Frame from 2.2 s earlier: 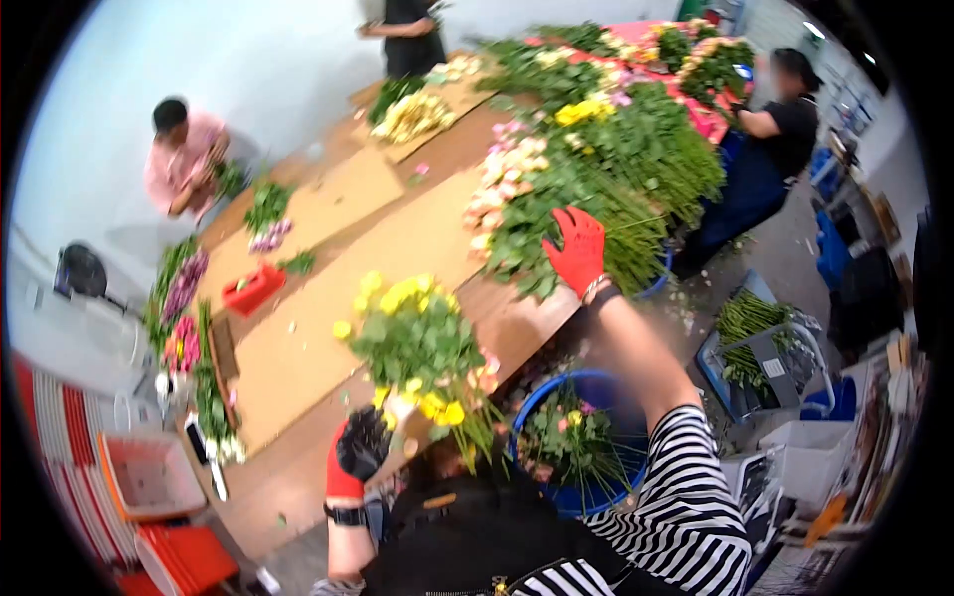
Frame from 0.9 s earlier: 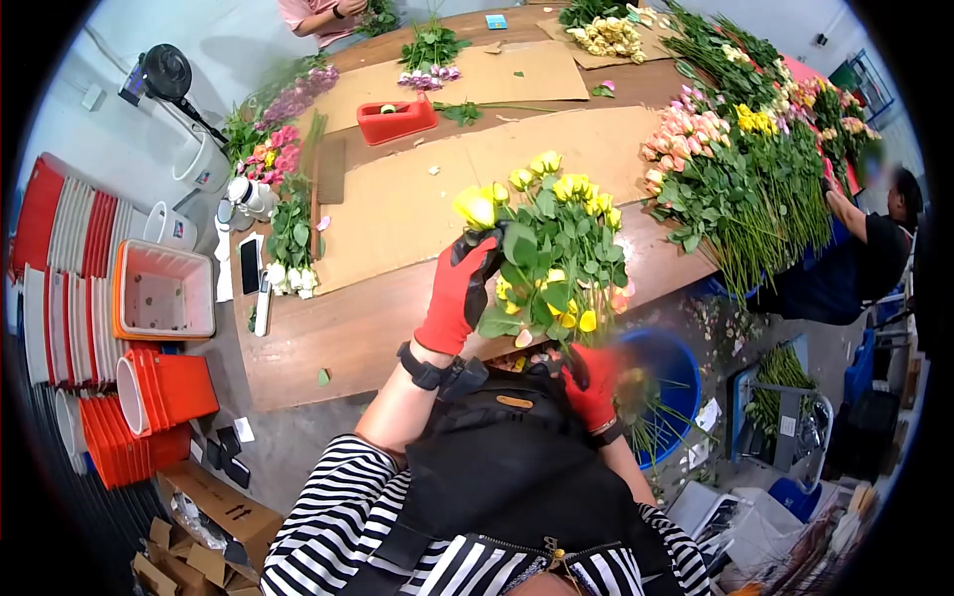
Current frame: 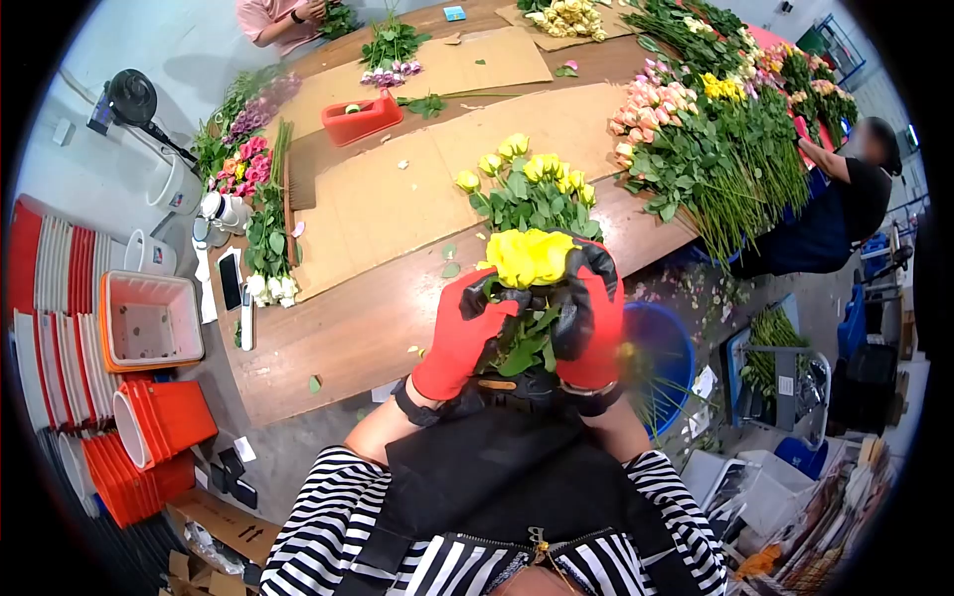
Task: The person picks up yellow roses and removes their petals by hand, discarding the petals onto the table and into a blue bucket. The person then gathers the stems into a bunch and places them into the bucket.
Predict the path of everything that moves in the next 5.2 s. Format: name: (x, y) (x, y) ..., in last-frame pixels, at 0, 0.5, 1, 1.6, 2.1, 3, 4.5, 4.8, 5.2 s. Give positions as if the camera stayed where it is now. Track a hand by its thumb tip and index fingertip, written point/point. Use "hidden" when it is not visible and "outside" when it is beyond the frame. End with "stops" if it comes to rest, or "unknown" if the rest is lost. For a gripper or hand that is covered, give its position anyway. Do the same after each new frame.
bunch of yellow roses: (525, 265) (522, 256) (494, 238) (505, 239) (430, 264) (459, 232) (509, 270) (504, 269) (492, 260)
left hand: (514, 314)/(502, 277) (515, 293)/(487, 265) (500, 277)/(477, 257) (504, 274)/(481, 257) (382, 250)/(389, 227) (404, 216)/(406, 185) (525, 309)/(520, 278) (520, 310)/(526, 282) (509, 283)/(519, 267)
right hand: (577, 262)/(562, 248) (530, 282)/(552, 246) (563, 265)/(572, 234) (521, 293)/(539, 267) (533, 290)/(545, 265) (552, 334)/(551, 312) (572, 277)/(561, 249) (566, 277)/(555, 255) (618, 261)/(598, 241)

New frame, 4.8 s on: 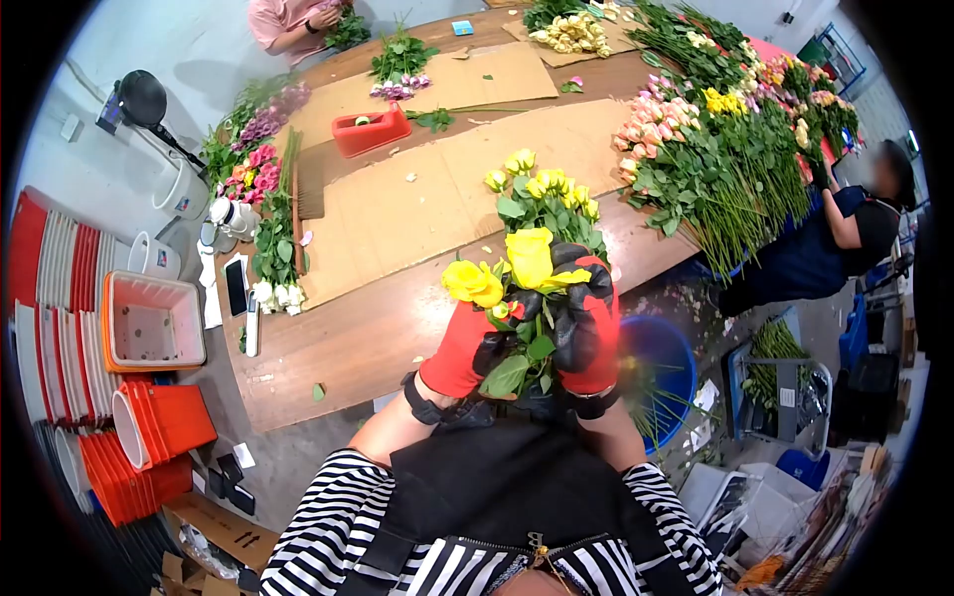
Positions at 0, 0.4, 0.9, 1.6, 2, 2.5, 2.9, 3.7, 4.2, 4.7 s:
bunch of yellow roses: (514, 280) (502, 271) (497, 279) (494, 282) (493, 279) (490, 274) (495, 280) (457, 325) (449, 314) (439, 252)
left hand: (529, 320)/(535, 293) (518, 294)/(528, 278) (523, 307)/(491, 268) (516, 298)/(491, 265) (501, 303)/(478, 266) (508, 296)/(484, 263) (511, 311)/(502, 272) (425, 288)/(426, 256) (426, 277)/(428, 251) (435, 261)/(440, 236)
right hand: (574, 287)/(563, 267) (623, 272)/(604, 253) (541, 286)/(558, 259) (545, 285)/(560, 255) (512, 298)/(549, 254) (526, 311)/(548, 289) (541, 286)/(548, 250) (587, 303)/(610, 279) (596, 300)/(605, 294) (552, 352)/(558, 332)

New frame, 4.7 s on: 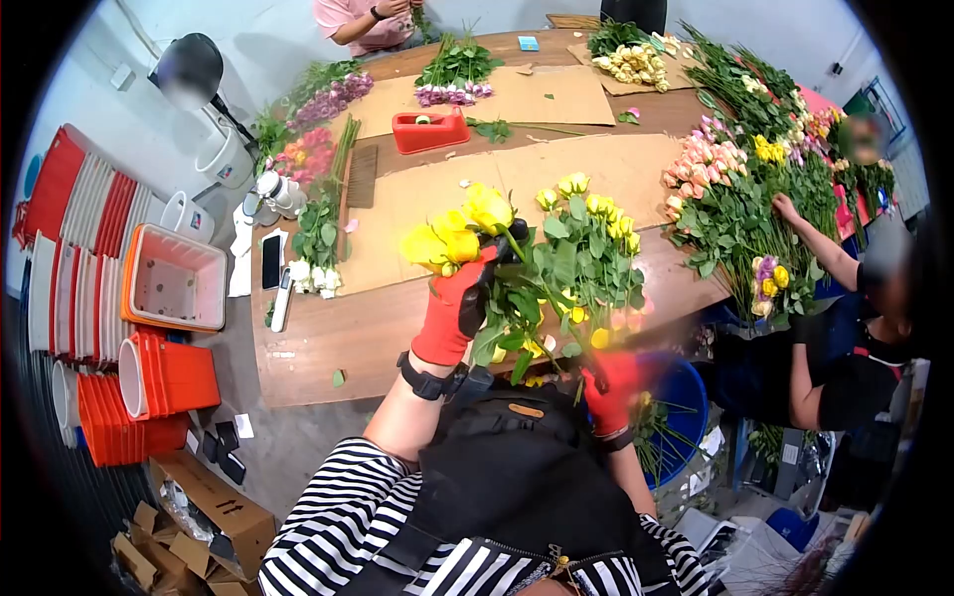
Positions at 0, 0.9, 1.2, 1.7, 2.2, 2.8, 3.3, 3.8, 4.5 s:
bunch of yellow roses: (492, 261) (519, 301) (519, 297) (524, 296) (526, 289) (525, 299) (522, 293) (522, 308) (510, 316)
left hand: (491, 268)/(499, 245) (524, 337)/(528, 291) (524, 331)/(530, 295) (529, 325)/(533, 315) (551, 335)/(559, 319) (533, 332)/(543, 320) (538, 332)/(550, 319) (509, 310)/(511, 296) (481, 280)/(494, 263)
right hand: (581, 374)/(591, 356) (570, 303)/(593, 271) (615, 288)/(605, 266) (569, 314)/(594, 279) (600, 297)/(602, 282) (585, 308)/(598, 287) (575, 314)/(597, 289) (616, 299)/(628, 270) (629, 327)/(640, 321)

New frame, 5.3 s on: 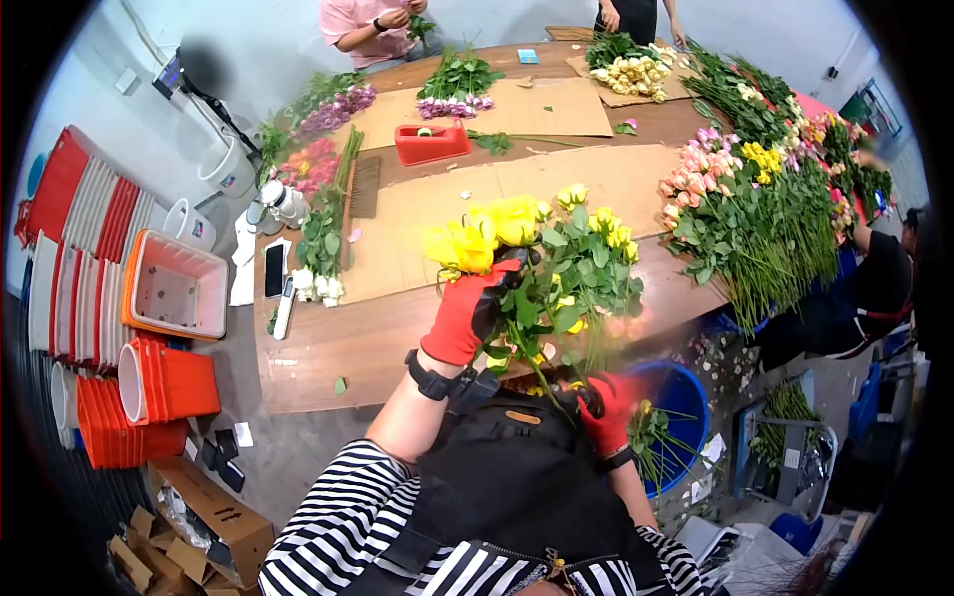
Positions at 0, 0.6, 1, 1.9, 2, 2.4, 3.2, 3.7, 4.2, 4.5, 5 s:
bunch of yellow roses: (499, 253) (517, 303) (516, 299) (513, 291) (510, 287) (521, 296) (522, 297) (493, 283) (568, 295) (721, 243) (776, 207)
left hand: (503, 289)/(513, 266) (536, 340)/(544, 311) (534, 339)/(542, 311) (535, 335)/(553, 311) (524, 331)/(542, 309) (550, 349)/(558, 318) (549, 343)/(562, 324) (481, 249)/(500, 221) (592, 268)/(598, 245) (596, 274)/(608, 271) (581, 300)/(587, 286)
right hand: (579, 400)/(588, 377) (592, 321)/(608, 284) (641, 295)/(646, 269) (642, 301)/(629, 280) (637, 303)/(643, 278) (604, 310)/(620, 287) (610, 320)/(630, 295) (569, 383)/(612, 320) (659, 406)/(670, 381) (769, 342)/(780, 328) (750, 254)/(763, 242)

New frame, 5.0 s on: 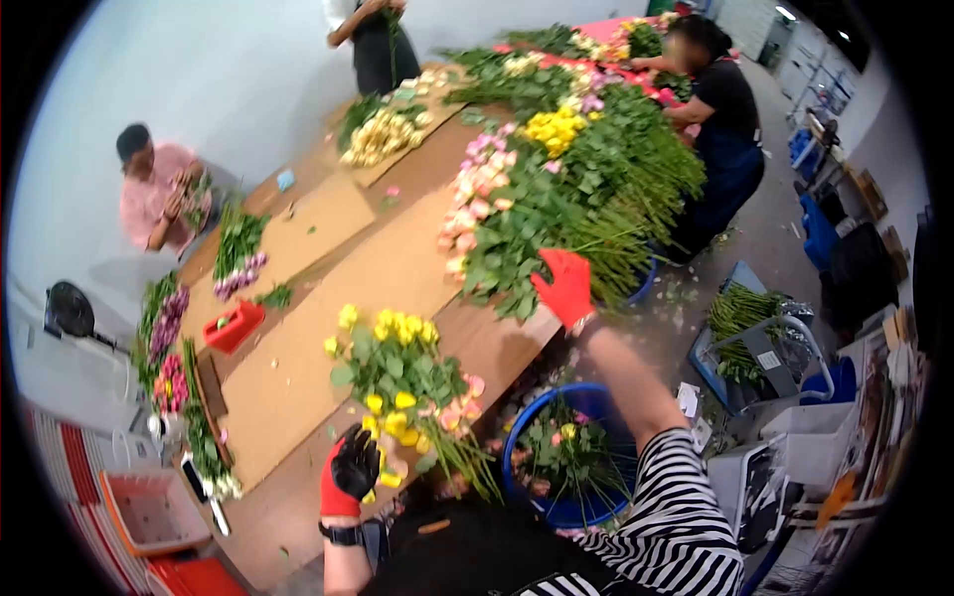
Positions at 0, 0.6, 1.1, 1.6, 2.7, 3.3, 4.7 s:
pair of yellow roses: hidden hidden (346, 426) (296, 459) (257, 486) (245, 477) (292, 502)
left hand: (354, 448)/(358, 428) (336, 453)/(346, 438) (322, 453)/(320, 431) (303, 487)/(309, 466) (247, 487)/(254, 472) (243, 465)/(251, 447) (304, 516)/(309, 499)
right hand: (535, 276)/(544, 252) (457, 429)/(478, 411) (428, 464)/(428, 447) (393, 495)/(389, 468) (387, 447)/(392, 428) (401, 478)/(400, 463) (316, 497)/(301, 488)

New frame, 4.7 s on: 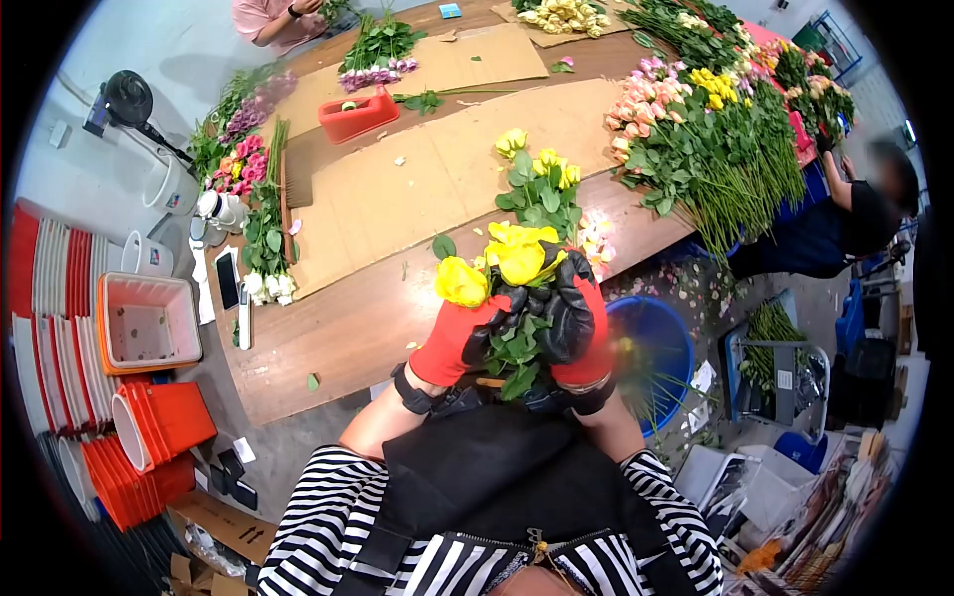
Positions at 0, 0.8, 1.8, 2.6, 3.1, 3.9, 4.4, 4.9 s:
pair of yellow roses: (499, 274) (484, 272) (486, 268) (480, 268) (469, 265) (479, 262) (470, 249) (487, 261)
left hand: (507, 297)/(514, 279) (496, 301)/(486, 269) (497, 298)/(492, 271) (492, 291)/(497, 266) (484, 291)/(485, 263) (500, 281)/(477, 249) (470, 272)/(465, 245) (506, 280)/(479, 253)
right hand: (563, 266)/(539, 254) (529, 288)/(538, 258) (529, 274)/(543, 250) (524, 270)/(520, 238) (556, 247)/(566, 222) (516, 274)/(537, 246) (567, 270)/(583, 237) (506, 277)/(532, 248)

